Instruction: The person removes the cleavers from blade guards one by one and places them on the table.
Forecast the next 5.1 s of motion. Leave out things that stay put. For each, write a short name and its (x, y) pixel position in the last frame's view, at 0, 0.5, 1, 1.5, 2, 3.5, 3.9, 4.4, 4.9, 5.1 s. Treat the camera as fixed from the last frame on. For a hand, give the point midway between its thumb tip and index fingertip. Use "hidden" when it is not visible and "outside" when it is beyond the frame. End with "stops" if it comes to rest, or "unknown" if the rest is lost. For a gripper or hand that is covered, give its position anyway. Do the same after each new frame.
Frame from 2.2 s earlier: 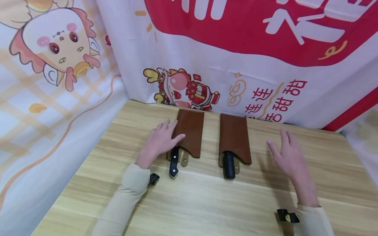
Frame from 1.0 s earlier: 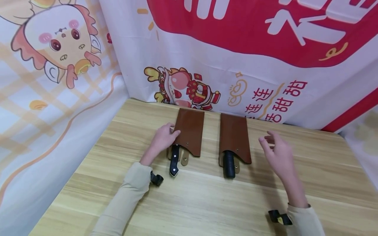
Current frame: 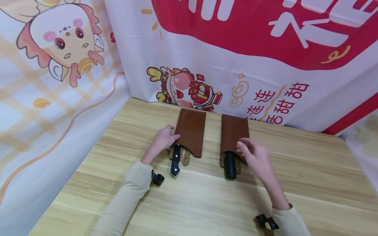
silver cleaver with riveted black handle: (176, 158) (176, 158) (176, 158) (176, 158) (176, 158) (176, 158) (180, 160) (180, 159) (183, 155) (184, 154)
right hand: (234, 141) (230, 141) (223, 136) (204, 136) (192, 138) (182, 151) stops

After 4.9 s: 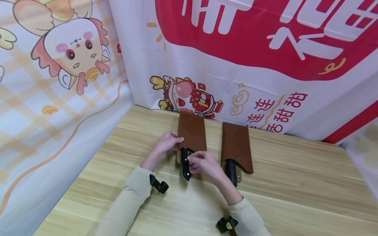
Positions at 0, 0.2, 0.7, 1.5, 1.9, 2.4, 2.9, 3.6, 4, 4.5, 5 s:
brown leather blade guard: (192, 132) (192, 131) (194, 124) (182, 118) (182, 118) (185, 119) (188, 121) (185, 119) (180, 117) (174, 115) (168, 113)
silver cleaver with riveted black handle: (185, 161) (186, 160) (187, 156) (196, 146) (202, 144) (214, 134) (221, 133) (224, 131) (226, 129) (224, 124) (225, 120)
left hand: (179, 138) (179, 136) (180, 130) (176, 125) (173, 121) (181, 124) (185, 127) (181, 125) (177, 122) (171, 120) (165, 118)
right hand: (185, 158) (185, 158) (186, 157) (195, 147) (205, 142) (227, 131) (234, 131) (239, 130) (246, 129) (256, 128) (266, 128)

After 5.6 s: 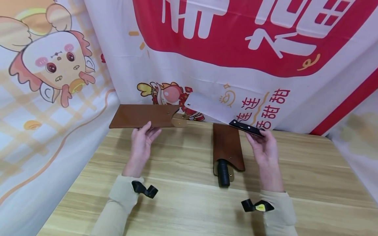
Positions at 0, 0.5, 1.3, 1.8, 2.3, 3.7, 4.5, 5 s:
brown leather blade guard: (145, 116) (156, 116) (161, 133) (160, 136) (164, 139) (167, 142) stops
silver cleaver with riveted black handle: (217, 113) (213, 113) (198, 126) (197, 137) (193, 142) (208, 143) stops
left hand: (147, 121) (149, 122) (150, 127) (151, 129) (153, 130) (194, 131) (216, 141) (215, 143)
right hand: (255, 128) (250, 129) (213, 141) (196, 154) (188, 159) (233, 148) (235, 152) (228, 157)

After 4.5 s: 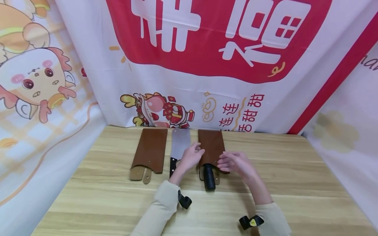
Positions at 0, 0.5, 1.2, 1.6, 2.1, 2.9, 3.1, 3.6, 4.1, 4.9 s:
brown leather blade guard: (213, 148) (213, 148) (213, 148) (211, 146) (210, 144) (203, 138) (199, 135) (188, 128) (177, 129) (182, 128)
black cleaver with thick black handle: (209, 175) (209, 175) (209, 175) (207, 173) (208, 168) (211, 161) (210, 157) (214, 148) (220, 139) (226, 139)
left hand: (200, 145) (200, 148) (199, 151) (200, 152) (203, 150) (190, 138) (187, 136) (175, 130) (168, 130) (173, 130)
right hand: (218, 155) (212, 161) (206, 171) (205, 174) (206, 171) (208, 161) (209, 159) (216, 155) (231, 141) (242, 142)

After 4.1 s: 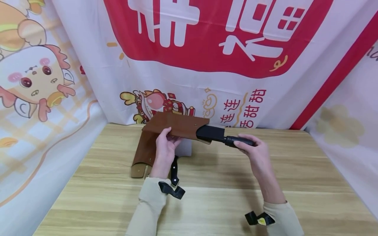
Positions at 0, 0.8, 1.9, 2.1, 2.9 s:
brown leather blade guard: (177, 126) (181, 125) (161, 123) (167, 123) (207, 151)
black cleaver with thick black handle: (220, 136) (226, 136) (236, 132) (243, 134) (244, 146)
left hand: (168, 127) (174, 127) (155, 125) (160, 124) (195, 137)
right hand: (232, 137) (243, 139) (265, 137) (265, 140) (242, 153)

